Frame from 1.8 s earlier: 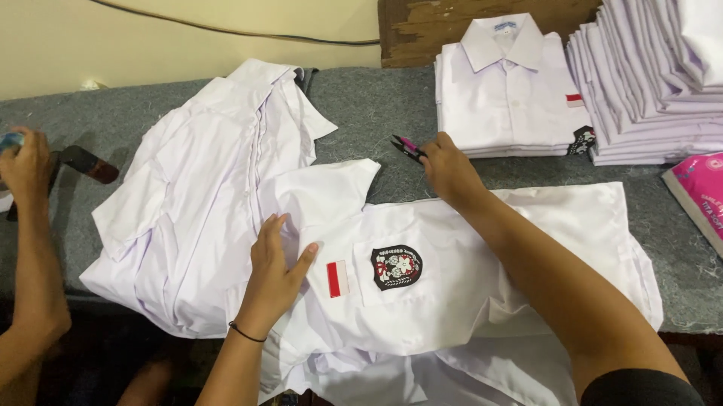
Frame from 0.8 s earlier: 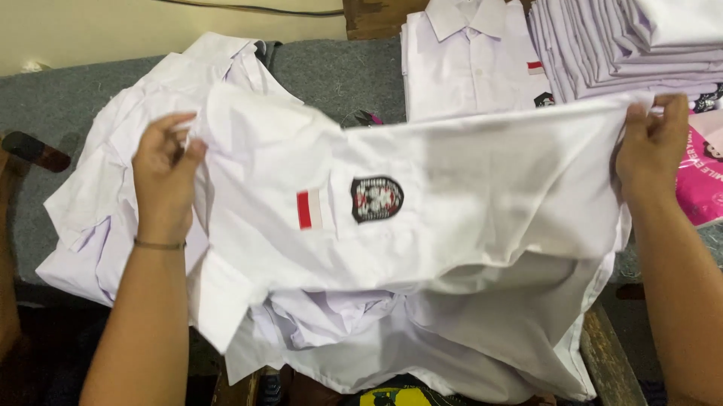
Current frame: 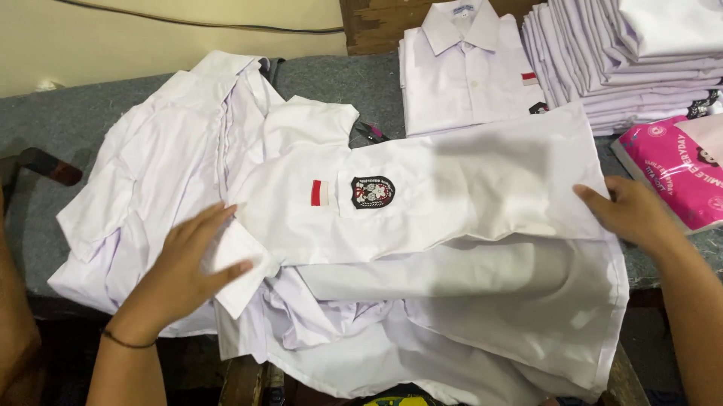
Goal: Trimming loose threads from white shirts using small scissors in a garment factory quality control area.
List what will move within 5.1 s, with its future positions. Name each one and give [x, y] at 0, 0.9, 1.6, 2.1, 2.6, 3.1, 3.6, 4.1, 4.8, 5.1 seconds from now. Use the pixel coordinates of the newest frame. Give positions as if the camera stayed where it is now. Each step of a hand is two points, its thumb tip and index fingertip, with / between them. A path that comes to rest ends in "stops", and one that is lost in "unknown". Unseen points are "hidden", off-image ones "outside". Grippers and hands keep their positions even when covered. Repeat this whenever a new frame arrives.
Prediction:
black and pink thread snips: [372, 133] [372, 133] [372, 133] [372, 133] [372, 133] [372, 132] [392, 99] [367, 233] stops
left hand: [250, 265]/[236, 206] [206, 256]/[187, 219] [244, 262]/[262, 240] [299, 287]/[302, 252] [314, 276]/[318, 260] [313, 244]/[316, 245] [335, 241]/[336, 241] [345, 247]/[334, 240] [341, 252]/[336, 251] [338, 247]/[333, 251]
right hand: [579, 187]/[615, 210] [600, 188]/[624, 171] [562, 227]/[537, 205] [562, 228]/[533, 208] [389, 148]/[382, 144] [377, 135]/[385, 134] [397, 102]/[401, 98] [347, 255]/[343, 233] [345, 240]/[343, 238] [349, 243]/[342, 222]

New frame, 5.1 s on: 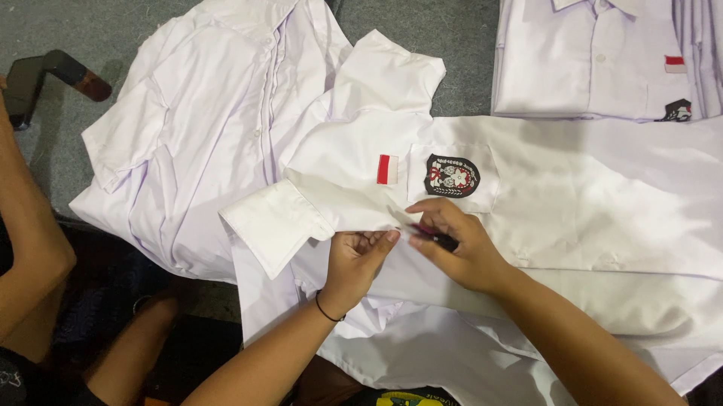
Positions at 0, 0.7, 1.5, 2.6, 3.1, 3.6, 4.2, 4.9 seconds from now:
left hand: [394, 239]/[387, 242] [386, 248]/[384, 250] [387, 246]/[387, 251] [394, 236]/[396, 235] [389, 240]/[387, 247] [392, 234]/[386, 246] [387, 245]/[384, 257] [399, 240]/[388, 243]
right hand: [412, 240]/[409, 214] [418, 235]/[413, 235] [419, 234]/[416, 232] [417, 238]/[411, 243] [422, 232]/[416, 235] [425, 234]/[421, 235] [423, 232]/[417, 236] [423, 228]/[411, 244]

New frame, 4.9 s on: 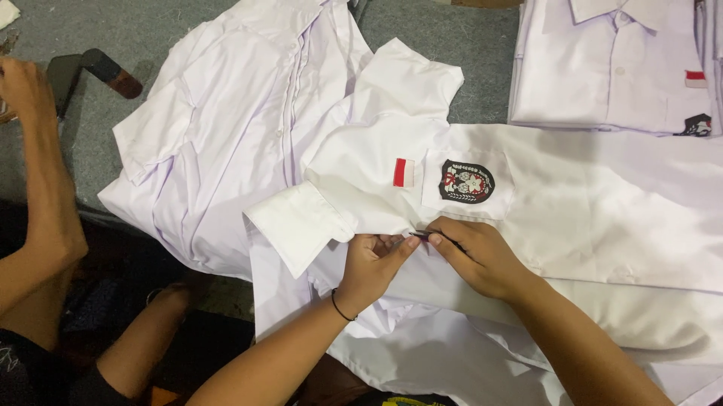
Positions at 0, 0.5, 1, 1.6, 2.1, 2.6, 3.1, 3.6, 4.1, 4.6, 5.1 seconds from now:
black and pink thread snips: [435, 236] [428, 238] [429, 237] [447, 230] [437, 238] [438, 237] [440, 236] [442, 246] [450, 240] [456, 237] [438, 236]
left hand: [411, 241]/[401, 244] [411, 248]/[405, 250] [412, 248]/[406, 251] [397, 250]/[397, 253] [395, 247]/[395, 245] [394, 245]/[394, 238] [396, 247]/[396, 238] [402, 255]/[396, 238] [414, 246]/[404, 228] [402, 243]/[402, 245] [398, 243]/[398, 244]
right hand: [437, 229]/[424, 245] [433, 224]/[444, 251] [431, 227]/[430, 251] [445, 229]/[431, 228] [431, 244]/[430, 228] [434, 241]/[436, 227] [437, 240]/[438, 225] [421, 242]/[421, 233] [432, 235]/[427, 240] [436, 236]/[433, 234] [431, 240]/[431, 221]

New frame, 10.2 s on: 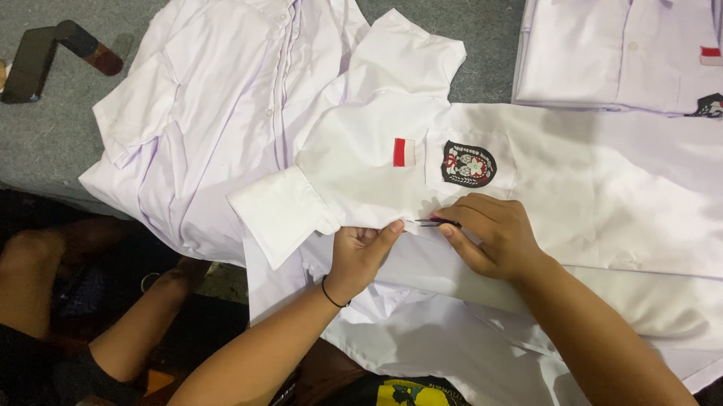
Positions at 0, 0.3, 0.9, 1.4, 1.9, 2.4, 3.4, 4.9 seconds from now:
left hand: [393, 235]/[392, 231] [396, 233]/[396, 233] [401, 227]/[402, 213] [399, 231]/[399, 219] [395, 234]/[395, 222] [395, 237]/[396, 227] [395, 233]/[395, 217] [395, 237]/[394, 216]
right hand: [443, 222]/[434, 217] [443, 223]/[436, 219] [440, 221]/[436, 220] [440, 215]/[429, 223] [442, 213]/[427, 231] [436, 218]/[435, 239] [438, 228]/[441, 210] [433, 229]/[435, 212]

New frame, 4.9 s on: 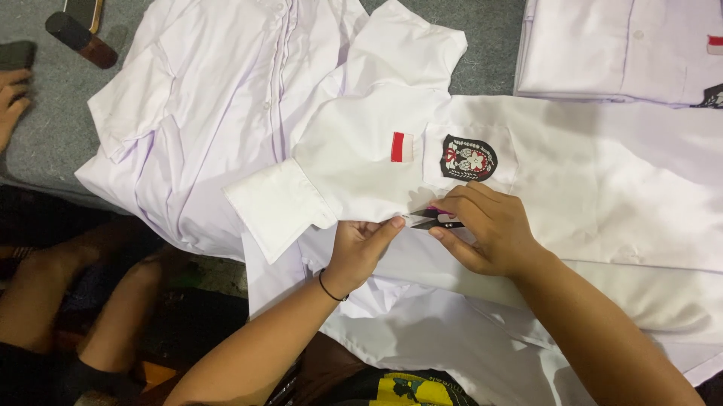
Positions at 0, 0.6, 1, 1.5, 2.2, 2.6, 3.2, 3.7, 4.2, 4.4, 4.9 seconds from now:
black and pink thread snips: [437, 219] [434, 220] [433, 220] [431, 220] [441, 216] [452, 214] [454, 219] [459, 228] [452, 215] [454, 211] [452, 216]
left hand: [394, 232]/[394, 211] [393, 234]/[392, 214] [390, 234]/[390, 215] [390, 234]/[389, 212] [393, 233]/[389, 209] [396, 230]/[395, 222] [411, 225]/[412, 204] [414, 216]/[407, 187] [408, 238]/[401, 221] [410, 256]/[415, 238] [397, 224]/[407, 224]
right hand: [433, 224]/[435, 207] [432, 222]/[433, 204] [431, 221]/[432, 207] [433, 219]/[432, 209] [439, 216]/[441, 204] [441, 223]/[441, 202] [434, 220]/[436, 226] [435, 230]/[437, 222] [441, 223]/[433, 216] [445, 217]/[435, 212] [441, 225]/[443, 207]

